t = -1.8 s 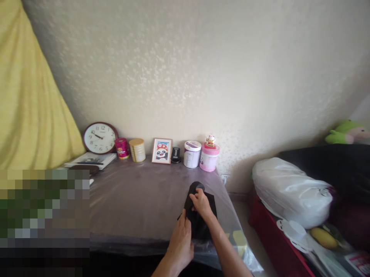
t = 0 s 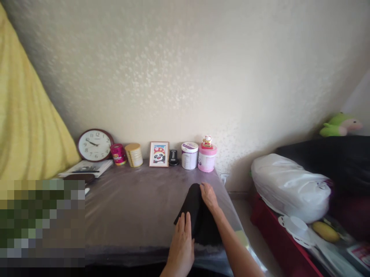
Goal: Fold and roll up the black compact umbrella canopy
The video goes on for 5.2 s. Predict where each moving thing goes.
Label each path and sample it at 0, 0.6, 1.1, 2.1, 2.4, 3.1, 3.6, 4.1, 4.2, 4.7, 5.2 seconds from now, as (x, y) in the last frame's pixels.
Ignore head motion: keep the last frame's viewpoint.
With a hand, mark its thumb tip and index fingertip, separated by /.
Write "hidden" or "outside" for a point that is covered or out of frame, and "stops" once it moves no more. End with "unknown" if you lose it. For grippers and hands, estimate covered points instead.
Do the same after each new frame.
left hand: (187, 240)/(188, 214) (186, 244)/(186, 212) (184, 243)/(185, 212) (183, 241)/(181, 209) (182, 241)/(181, 212) (181, 243)/(180, 217) (182, 244)/(182, 216) (183, 242)/(184, 215) (183, 242)/(183, 215) (180, 241)/(178, 216) (184, 240)/(186, 212)
right hand: (202, 186)/(200, 183) (214, 205)/(212, 204) (204, 205)/(205, 198) (184, 201)/(183, 202) (184, 203)/(182, 208) (187, 194)/(182, 196) (199, 195)/(197, 191) (199, 198)/(198, 194) (195, 200)/(194, 193) (186, 196)/(182, 199) (184, 195)/(181, 200)

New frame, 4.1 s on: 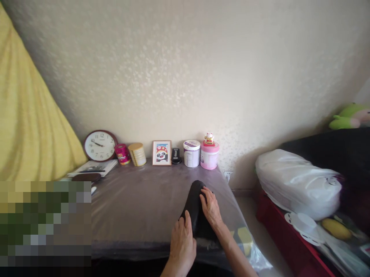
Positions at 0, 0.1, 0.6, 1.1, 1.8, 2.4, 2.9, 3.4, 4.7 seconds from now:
left hand: (186, 239)/(187, 212) (187, 238)/(187, 212) (184, 237)/(182, 213) (187, 236)/(189, 209) (186, 231)/(185, 207) (185, 235)/(184, 207) (183, 234)/(183, 208) (182, 235)/(180, 204) (183, 234)/(179, 212)
right hand: (202, 195)/(200, 191) (198, 197)/(196, 191) (189, 193)/(185, 196) (187, 193)/(184, 197) (208, 196)/(209, 193) (198, 192)/(199, 188) (187, 192)/(189, 186) (184, 195)/(184, 189) (184, 205)/(179, 205)

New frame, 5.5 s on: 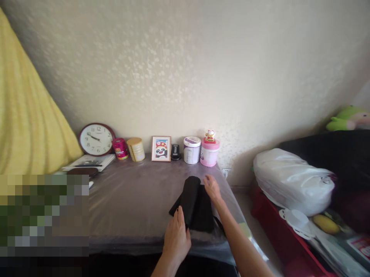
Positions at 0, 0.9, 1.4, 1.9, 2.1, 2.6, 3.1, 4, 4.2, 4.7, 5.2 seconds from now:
left hand: (182, 229)/(180, 208) (183, 229)/(179, 207) (182, 229)/(179, 207) (182, 228)/(180, 208) (183, 228)/(180, 207) (182, 228)/(180, 208) (183, 230)/(180, 208) (182, 231)/(182, 207) (182, 231)/(181, 207) (181, 233)/(182, 208) (180, 233)/(182, 217)
right hand: (204, 179)/(203, 176) (200, 194)/(200, 188) (192, 192)/(193, 185) (185, 199)/(185, 195) (182, 203)/(183, 201) (191, 202)/(188, 202) (196, 186)/(198, 183) (189, 187)/(191, 183) (192, 188)/(191, 185) (188, 183)/(197, 179) (184, 192)/(195, 184)

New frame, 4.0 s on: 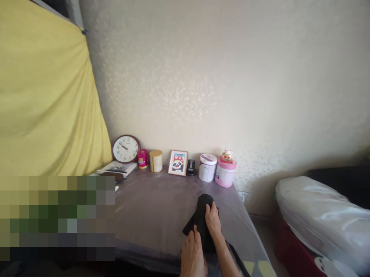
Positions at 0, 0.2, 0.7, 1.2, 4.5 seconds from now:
black compact umbrella: (202, 220) (203, 220) (203, 221) (201, 228) (200, 231)
left hand: (195, 255)/(196, 228) (195, 256)/(195, 227) (194, 258)/(196, 229) (193, 258)/(195, 240) unknown

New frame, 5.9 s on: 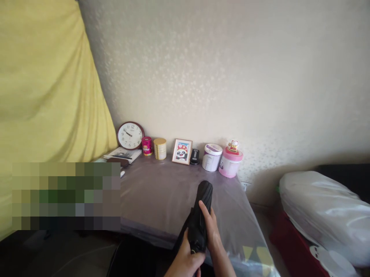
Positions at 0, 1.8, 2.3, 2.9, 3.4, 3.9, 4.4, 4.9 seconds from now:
black compact umbrella: (200, 217) (205, 218) (203, 220) (204, 221) (203, 221) (204, 220) (205, 211) (205, 210)
left hand: (207, 251)/(200, 229) (202, 265)/(190, 231) (206, 265)/(198, 230) (204, 268)/(202, 233) (204, 262)/(195, 227) (197, 257)/(190, 217) (194, 234)/(198, 206) (193, 233)/(202, 211)
right hand: (201, 203)/(200, 202) (205, 205)/(206, 202) (203, 205)/(204, 204) (205, 206)/(202, 206) (206, 206)/(202, 207) (202, 209)/(202, 207) (206, 210)/(214, 204) (210, 215)/(208, 214)

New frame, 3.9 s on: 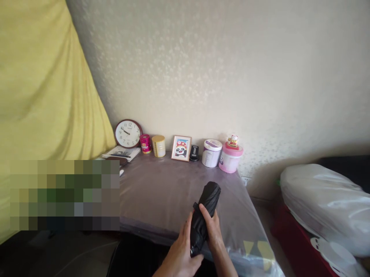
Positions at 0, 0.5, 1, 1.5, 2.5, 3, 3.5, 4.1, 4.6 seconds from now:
black compact umbrella: (204, 217) (206, 208) (205, 207) (205, 208) (201, 210) (202, 209) (203, 210) (195, 203) (196, 202)
left hand: (198, 253)/(190, 214) (195, 231)/(198, 203) (193, 229)/(202, 207) (193, 231)/(203, 212) (184, 236)/(188, 211) (185, 236)/(193, 209) (184, 232)/(190, 209) (175, 216)/(176, 200) (173, 218)/(182, 199)
right hand: (201, 205)/(202, 204) (207, 206)/(214, 200) (210, 212)/(208, 211) (207, 208)/(207, 209) (208, 196)/(206, 196) (201, 204)/(197, 197) (227, 208)/(224, 205) (231, 212)/(227, 210) (230, 213)/(226, 211)

